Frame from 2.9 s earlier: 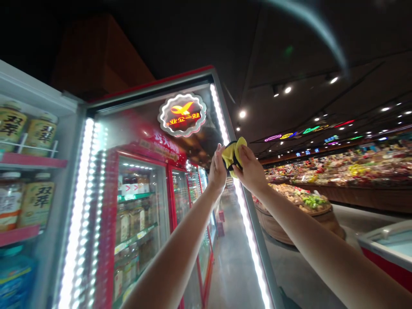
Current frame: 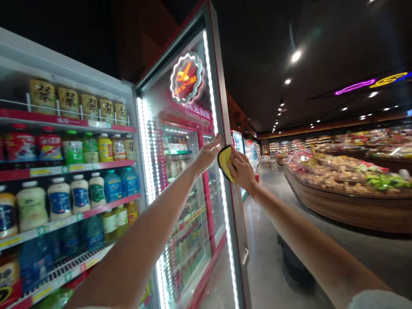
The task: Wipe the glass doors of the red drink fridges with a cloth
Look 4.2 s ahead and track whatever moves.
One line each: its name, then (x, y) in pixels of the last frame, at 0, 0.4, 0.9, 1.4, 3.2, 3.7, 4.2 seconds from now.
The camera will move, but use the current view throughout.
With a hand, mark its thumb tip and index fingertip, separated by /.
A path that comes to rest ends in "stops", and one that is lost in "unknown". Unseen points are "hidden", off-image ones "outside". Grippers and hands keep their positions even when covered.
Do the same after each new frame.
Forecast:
yellow cloth with black trim: (226, 162) (235, 202) (239, 230) (238, 251) outside (245, 297) (225, 276)
red-framed glass fridge door: (190, 202) (185, 190) (186, 189) (186, 182) (190, 193) (183, 202) (165, 212)
left hand: (221, 147)/(226, 134) (226, 177)/(232, 162) (228, 193)/(242, 178) (224, 197)/(236, 182) (233, 275)/(251, 270) (219, 278)/(241, 269) (202, 277)/(216, 249)
right hand: (228, 163)/(224, 150) (231, 215)/(231, 198) (232, 234)/(235, 217) (231, 253)/(234, 237) outside/(237, 297) (247, 295)/(239, 290) (222, 250)/(218, 249)

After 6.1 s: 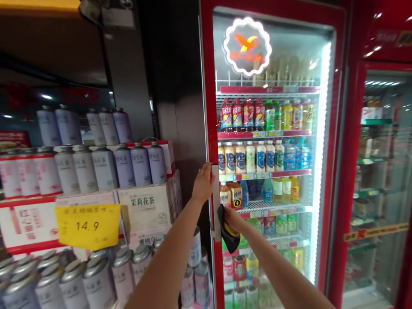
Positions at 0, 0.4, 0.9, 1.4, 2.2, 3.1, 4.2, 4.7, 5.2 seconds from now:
yellow cloth with black trim: (229, 229) (243, 156) (225, 111) (219, 98) (210, 96) (217, 92) (268, 91) (278, 89) (288, 99)
red-framed glass fridge door: (269, 185) (252, 152) stops
left hand: (213, 177)/(212, 164) (217, 170)/(209, 160) (222, 151)/(220, 136) (221, 152)/(219, 138) (221, 154)/(219, 139) (223, 154)/(220, 142) (240, 101)/(235, 89) (244, 101)/(241, 87) (255, 109)/(257, 97)
right hand: (222, 212)/(222, 214) (242, 155)/(242, 154) (220, 116)/(216, 105) (214, 102)/(210, 92) (205, 101)/(199, 96) (213, 97)/(208, 89) (259, 90)/(255, 84) (269, 88)/(265, 81) (280, 95)/(278, 86)

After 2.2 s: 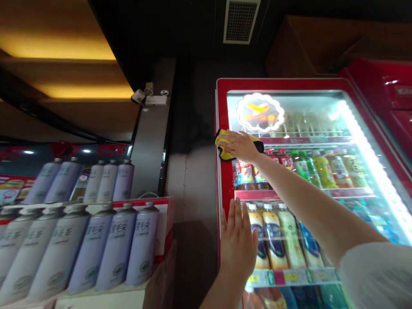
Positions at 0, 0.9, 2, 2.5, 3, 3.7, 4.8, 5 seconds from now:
yellow cloth with black trim: (232, 144) (239, 140) (302, 137) (315, 135) (332, 144) (324, 131) (371, 131) (380, 142)
left hand: (252, 227)/(248, 202) (254, 226)/(248, 204) (269, 149)/(259, 136) (274, 149)/(267, 135) (292, 158)/(290, 144) (306, 162)/(305, 147) (342, 150)/(335, 135) (351, 153)/(344, 138)
right hand: (226, 150)/(218, 144) (235, 145)/(229, 138) (290, 137)/(282, 131) (302, 134)/(294, 127) (320, 141)/(313, 132) (321, 133)/(313, 124) (366, 131)/(355, 122) (372, 139)/(359, 130)

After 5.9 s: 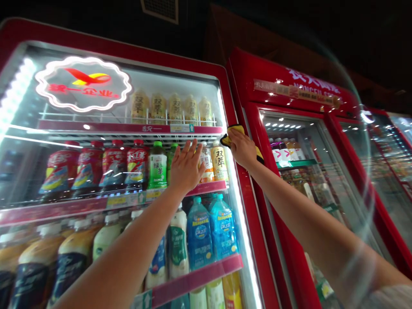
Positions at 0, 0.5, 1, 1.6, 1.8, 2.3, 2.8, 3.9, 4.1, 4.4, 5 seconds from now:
yellow cloth with black trim: (239, 142) (239, 151) (235, 148) (222, 156) (236, 145) (222, 142) (219, 147) (202, 153) (183, 149) (184, 163) (160, 161)
left hand: (202, 163)/(203, 145) (210, 166)/(211, 148) (209, 169)/(208, 149) (185, 168)/(184, 147) (180, 169)/(179, 148) (173, 170)/(172, 150) (159, 173)/(157, 153) (140, 174)/(142, 152) (135, 174)/(136, 152) (120, 179)/(124, 157) (81, 194)/(88, 166)
right hand: (233, 144)/(227, 134) (230, 154)/(226, 144) (226, 152)/(222, 142) (215, 160)/(209, 150) (223, 148)/(223, 138) (215, 145)/(205, 137) (211, 148)/(202, 141) (193, 154)/(187, 144) (175, 151)/(169, 137) (173, 167)/(166, 157) (147, 163)/(144, 153)

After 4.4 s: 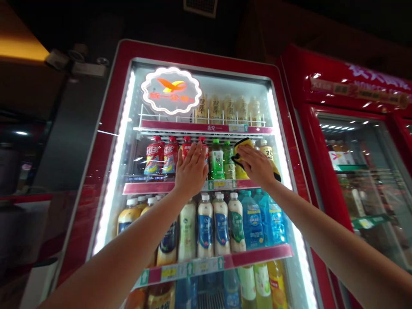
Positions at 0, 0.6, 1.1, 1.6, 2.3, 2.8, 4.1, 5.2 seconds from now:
yellow cloth with black trim: (250, 155) (231, 152) (222, 157) (205, 160) (176, 149) (162, 154) (133, 164) (119, 193)
left hand: (206, 164)/(206, 147) (184, 172)/(185, 152) (170, 174)/(172, 153) (148, 181)/(155, 161) (119, 179)/(129, 160) (111, 185)/(117, 165) (68, 215)/(88, 189) (58, 231)/(80, 204)
right hand: (241, 158)/(233, 149) (222, 153)/(217, 144) (211, 161)/(205, 151) (194, 164)/(188, 154) (163, 151)/(163, 137) (147, 155)/(146, 142) (118, 172)/(108, 161) (95, 203)/(81, 194)

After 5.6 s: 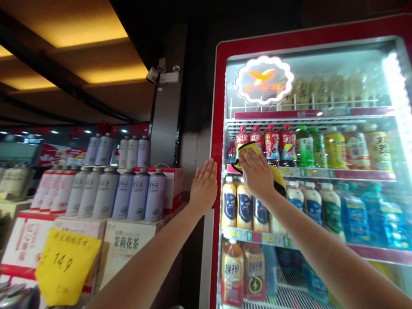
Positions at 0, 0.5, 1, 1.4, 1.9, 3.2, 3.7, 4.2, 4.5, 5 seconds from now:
yellow cloth with black trim: (256, 166) (278, 169) (298, 168) (305, 160) (339, 154) (366, 168) (386, 163) outside outside outside
left hand: (213, 180)/(216, 163) (231, 172)/(234, 155) (241, 170)/(244, 150) (261, 169)/(266, 149) (280, 169)/(287, 150) (320, 176)/(334, 155) (338, 176)/(355, 154) (355, 176)/(377, 154) (368, 180)/(392, 156) (383, 184)/(406, 161)
right hand: (241, 169)/(233, 156) (263, 168)/(256, 154) (282, 167)/(276, 152) (291, 160)/(283, 147) (325, 155)/(317, 142) (356, 170)/(340, 155) (377, 167)/(361, 151) (402, 164)/(386, 147) outside/(410, 158) outside

